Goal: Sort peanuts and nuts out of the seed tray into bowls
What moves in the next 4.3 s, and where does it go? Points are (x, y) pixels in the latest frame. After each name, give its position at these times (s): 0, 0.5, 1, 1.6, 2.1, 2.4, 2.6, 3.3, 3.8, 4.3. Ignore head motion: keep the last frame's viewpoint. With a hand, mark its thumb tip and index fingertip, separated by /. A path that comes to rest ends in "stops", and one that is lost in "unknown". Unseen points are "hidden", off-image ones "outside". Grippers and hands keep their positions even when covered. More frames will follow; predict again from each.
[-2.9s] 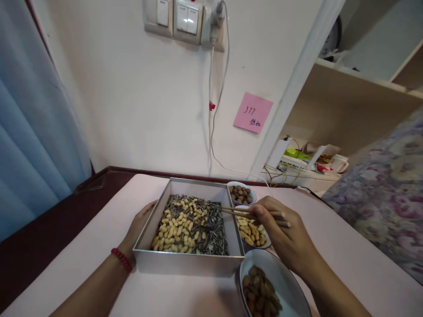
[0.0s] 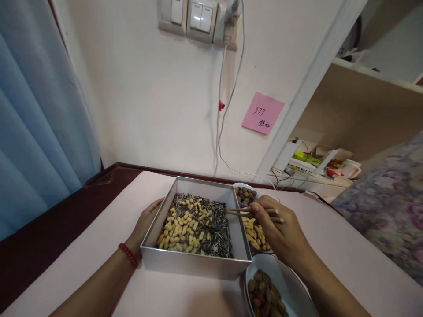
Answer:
pair of wooden chopsticks: (254, 214) (281, 225) (322, 241) (242, 212) (247, 210) (237, 205) (235, 206) (267, 214) (271, 216) (275, 219)

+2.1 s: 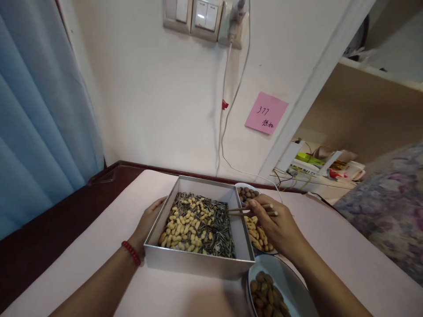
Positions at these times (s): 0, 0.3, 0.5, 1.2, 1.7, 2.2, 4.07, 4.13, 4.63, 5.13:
pair of wooden chopsticks: (250, 210) (240, 205) (238, 205) (271, 214) (275, 217) (280, 220) (312, 225) (347, 236) (286, 218) (250, 207)
right hand: (250, 201)/(249, 212) (238, 196)/(240, 208) (236, 195)/(239, 208) (285, 208)/(273, 215) unknown

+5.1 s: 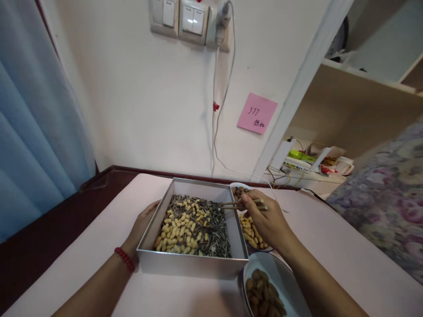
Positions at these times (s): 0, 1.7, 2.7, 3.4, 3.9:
pair of wooden chopsticks: (243, 206) (310, 235) (237, 209) (234, 210) (245, 214)
right hand: (243, 195)/(240, 206) (325, 227)/(304, 228) (239, 198)/(238, 210) (234, 201)/(238, 214) (252, 200)/(246, 212)

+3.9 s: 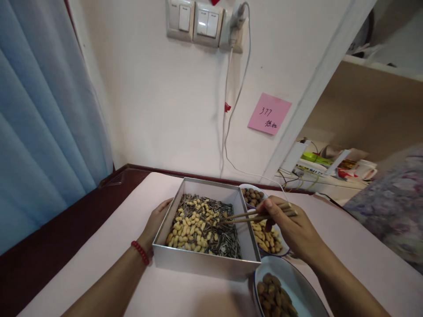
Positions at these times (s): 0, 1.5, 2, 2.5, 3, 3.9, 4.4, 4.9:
pair of wooden chopsticks: (258, 216) (232, 201) (245, 203) (390, 243) (334, 223) (234, 204) (350, 224) (372, 236)
right hand: (266, 202)/(259, 214) (228, 192)/(233, 201) (251, 191)/(249, 205) outside/(396, 239) (359, 220)/(333, 219) (236, 194)/(236, 207) (380, 220)/(351, 221) (398, 229)/(364, 229)

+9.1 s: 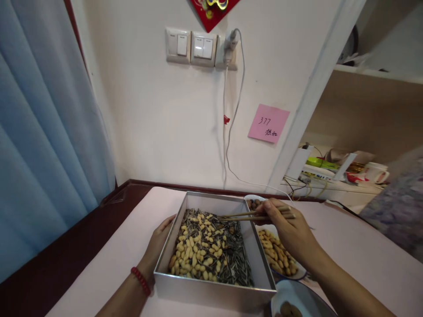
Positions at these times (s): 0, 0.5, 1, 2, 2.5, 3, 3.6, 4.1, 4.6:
pair of wooden chopsticks: (255, 216) (278, 225) (311, 237) (260, 219) (278, 223) (301, 229) (244, 215) (285, 222) outside

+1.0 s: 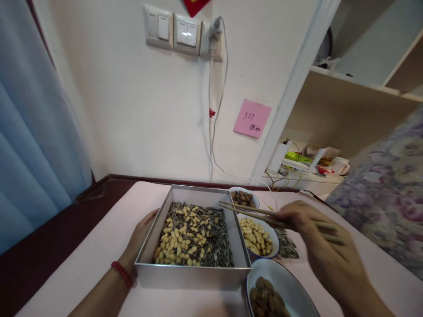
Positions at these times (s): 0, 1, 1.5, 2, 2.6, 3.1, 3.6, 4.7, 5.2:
pair of wooden chopsticks: (279, 220) (239, 208) (254, 211) (272, 214) (226, 206) (259, 209) (381, 249) (225, 210) (326, 227)
right hand: (294, 213)/(280, 218) (247, 196)/(241, 207) unknown

